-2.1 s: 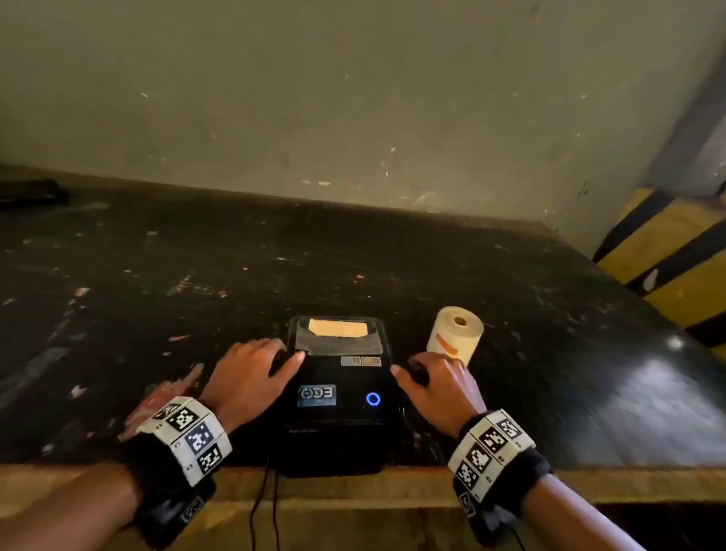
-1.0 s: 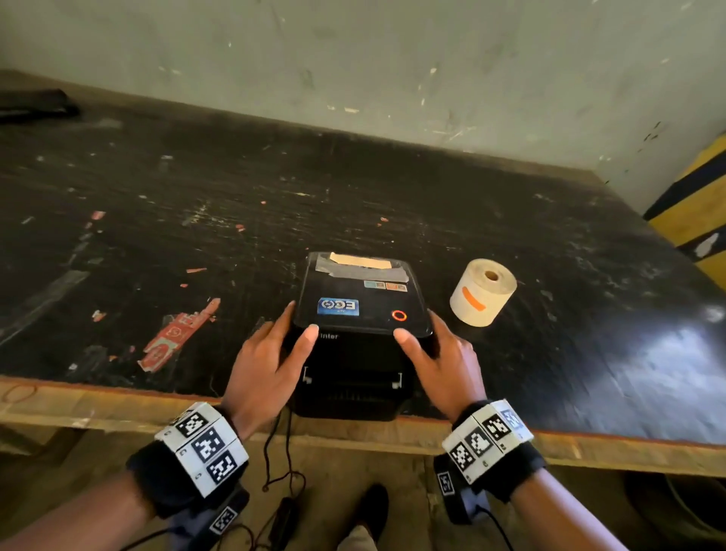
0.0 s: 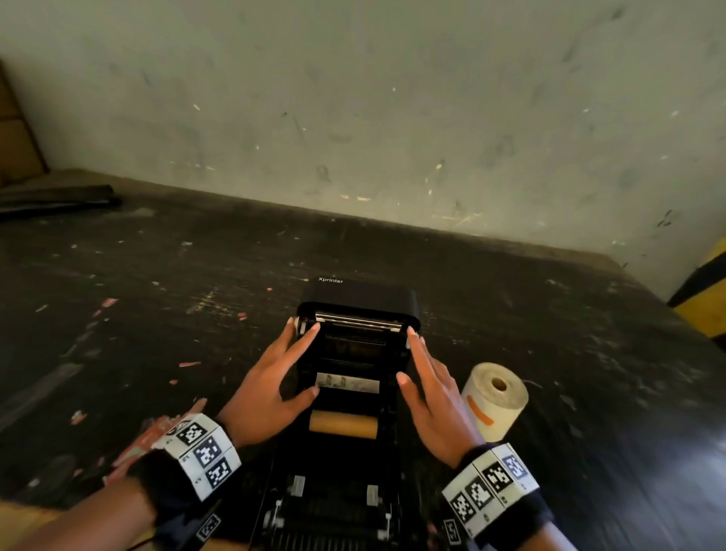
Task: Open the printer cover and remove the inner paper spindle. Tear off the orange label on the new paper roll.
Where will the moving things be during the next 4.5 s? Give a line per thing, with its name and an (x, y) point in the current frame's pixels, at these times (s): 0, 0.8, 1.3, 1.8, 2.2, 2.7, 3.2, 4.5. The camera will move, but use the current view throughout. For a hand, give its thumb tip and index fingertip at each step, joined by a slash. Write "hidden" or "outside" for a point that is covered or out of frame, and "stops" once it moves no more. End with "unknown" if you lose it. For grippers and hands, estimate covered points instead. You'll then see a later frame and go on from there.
brown cardboard core tube: (343, 425) (344, 424) (364, 401) (501, 458) (567, 497) (544, 488) (528, 480) (496, 489)
black paper spindle: (343, 425) (346, 424) (366, 401) (503, 459) (566, 497) (540, 487) (557, 482) (521, 516)
black spindle end guide: hidden (310, 415) (324, 386) (463, 428) (517, 461) hidden hidden hidden
left hand: (319, 389)/(319, 321) (311, 431)/(316, 383) (333, 378)/(337, 349) (475, 439)/(467, 397) (533, 469)/(515, 437) (460, 464)/(446, 443) (518, 485)/(514, 460) (481, 430)/(476, 390)
right hand: (397, 375)/(409, 326) (378, 444)/(378, 380) (401, 425)/(401, 372) (524, 485)/(514, 443) (589, 519)/(575, 484) (574, 506)/(560, 475) (573, 490)/(554, 462) (507, 413)/(489, 374)

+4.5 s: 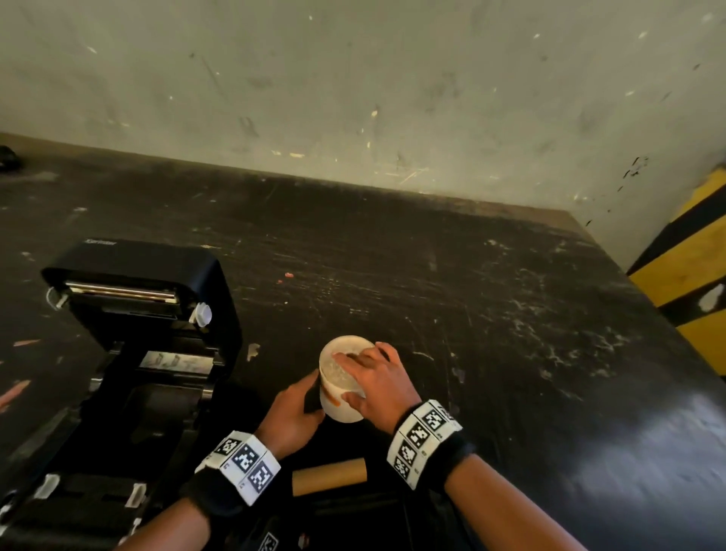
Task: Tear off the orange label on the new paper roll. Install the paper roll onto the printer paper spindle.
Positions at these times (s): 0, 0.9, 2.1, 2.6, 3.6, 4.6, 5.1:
white paper roll: (344, 378) (375, 393) (364, 393) stops
black paper spindle: (354, 506) (354, 506) (354, 506) (354, 506) (350, 501) (436, 424) (416, 408)
orange label strip: (329, 395) (383, 394) (397, 433) (456, 522) hidden (455, 517) (455, 517)
left hand: (321, 412)/(328, 366) (366, 406)/(374, 360) (351, 402)/(362, 358) (348, 406)/(359, 362) (345, 411)/(359, 366) (331, 411)/(357, 375) (338, 413)/(359, 373)
right hand: (345, 394)/(334, 349) (400, 423)/(401, 367) (398, 416)/(396, 413) (445, 497)/(445, 503) (385, 496)/(397, 479) (464, 428)/(472, 423) (425, 419)/(427, 406)

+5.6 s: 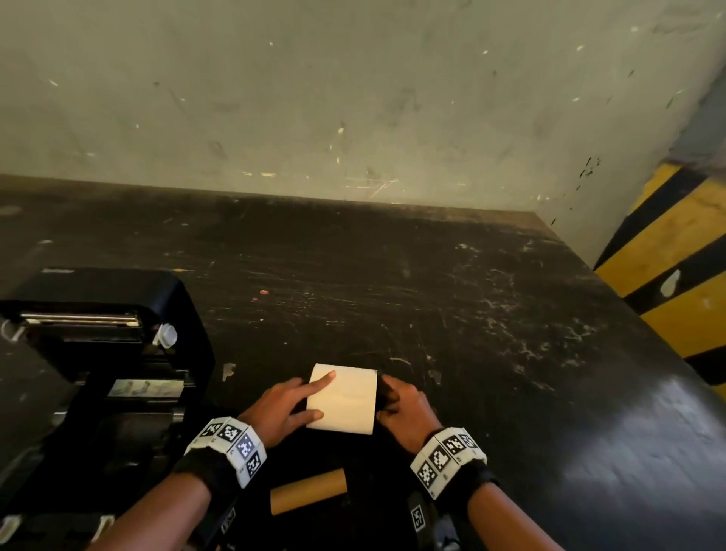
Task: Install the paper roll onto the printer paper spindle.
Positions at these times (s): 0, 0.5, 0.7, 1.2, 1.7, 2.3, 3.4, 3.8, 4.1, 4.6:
black paper spindle: (380, 395) hidden hidden hidden (305, 412) hidden hidden hidden hidden hidden
left hand: (320, 411)/(333, 367) (328, 425)/(334, 377) (328, 426)/(335, 379) (307, 402)/(311, 370) (268, 482)/(275, 444) (266, 473)/(259, 448) (296, 402)/(301, 376) (297, 407)/(309, 373) (300, 407)/(310, 374) (301, 395)/(313, 367)
right hand: (378, 415)/(368, 381) (372, 418)/(372, 369) (357, 428)/(365, 370) (360, 424)/(366, 369) (357, 426)/(365, 371) (355, 422)/(366, 366) stops

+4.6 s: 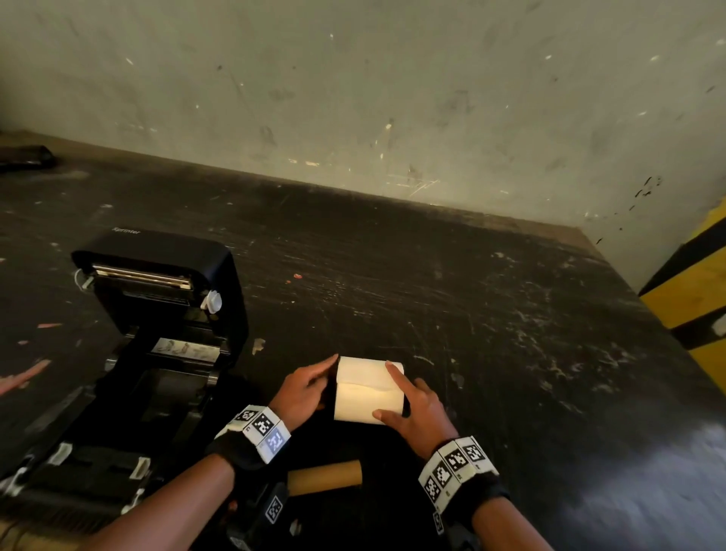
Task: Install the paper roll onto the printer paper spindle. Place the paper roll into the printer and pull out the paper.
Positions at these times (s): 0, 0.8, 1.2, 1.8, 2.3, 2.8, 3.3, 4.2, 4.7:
white paper roll: (369, 391) (369, 391) (370, 393) (328, 381) (128, 362) (121, 375) (118, 384) (116, 394) (118, 389)
left hand: (325, 377)/(340, 353) (359, 402)/(351, 357) (358, 405)/(348, 359) (309, 395)/(302, 335) (108, 376)/(111, 310) (105, 382)/(125, 330) (98, 394)/(119, 336) (92, 413)/(112, 352) (92, 408)/(110, 351)
right hand: (379, 409)/(391, 359) (376, 412)/(389, 360) (377, 413)/(392, 363) (335, 413)/(354, 349) (127, 395)/(162, 322) (113, 398)/(153, 339) (113, 405)/(155, 346) (126, 414)/(152, 364) (133, 405)/(157, 358)

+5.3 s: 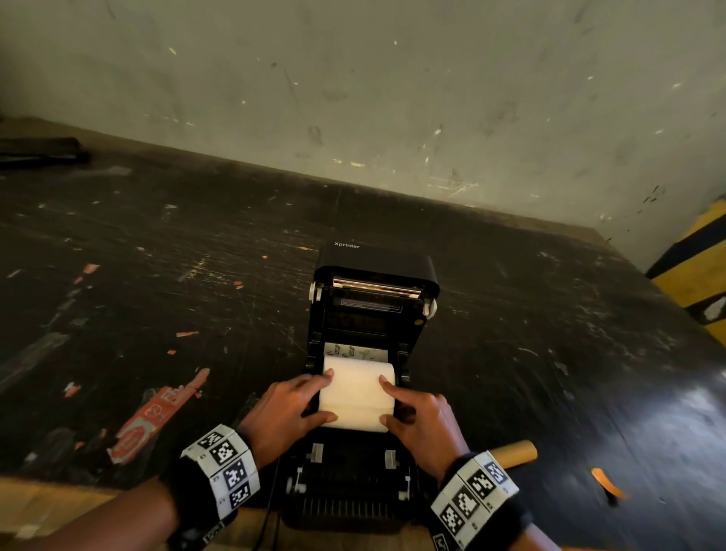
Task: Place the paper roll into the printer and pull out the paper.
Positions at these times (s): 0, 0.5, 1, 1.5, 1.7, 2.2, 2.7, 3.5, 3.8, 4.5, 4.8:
left hand: (334, 412)/(334, 364) (330, 413)/(334, 364) (329, 416)/(334, 374) (318, 422)/(330, 393) (317, 423)/(329, 397) (314, 408)/(331, 393) (327, 430)/(321, 413) (324, 432)/(328, 413) (326, 433)/(330, 418) (332, 425)/(347, 368) (335, 422)/(344, 360)
right hand: (382, 415)/(382, 371) (425, 402)/(410, 356) (412, 414)/(403, 356) (437, 411)/(427, 380) (402, 404)/(397, 388) (381, 418)/(398, 372) (383, 431)/(408, 366) (385, 441)/(414, 369) (386, 438)/(416, 364) (385, 437)/(408, 360) (383, 439)/(404, 362)

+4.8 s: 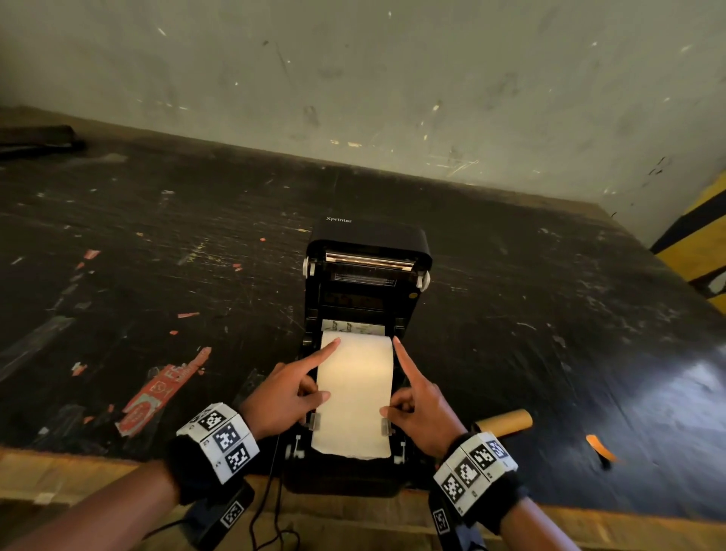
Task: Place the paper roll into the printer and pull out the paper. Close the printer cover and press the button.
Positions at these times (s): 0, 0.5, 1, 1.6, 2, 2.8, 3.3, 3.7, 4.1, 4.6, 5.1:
black printer cover: (366, 267) (366, 267) (366, 267) (366, 267) (366, 267) (366, 267) (364, 261) (364, 296) (362, 353) (355, 354) (356, 383)
white paper roll: (356, 368) (356, 367) (355, 369) (357, 370) (357, 373) (361, 384) (360, 360) stops
left hand: (332, 393)/(340, 333) (330, 399)/(341, 340) (331, 394)/(335, 334) (352, 487)/(348, 434) (332, 490)/(342, 473) (340, 482)/(345, 426) (340, 258)/(328, 216) (322, 284)/(315, 253) (309, 394)/(313, 328) (318, 440)/(308, 346) (315, 475)/(306, 377)
right hand: (380, 408)/(398, 334) (379, 407)/(392, 338) (378, 408)/(389, 343) (356, 487)/(354, 433) (371, 483)/(356, 466) (391, 482)/(378, 446) (397, 265)/(408, 228) (421, 308)/(422, 285) (411, 417)/(417, 348) (394, 440)/(403, 357) (388, 477)/(404, 393)

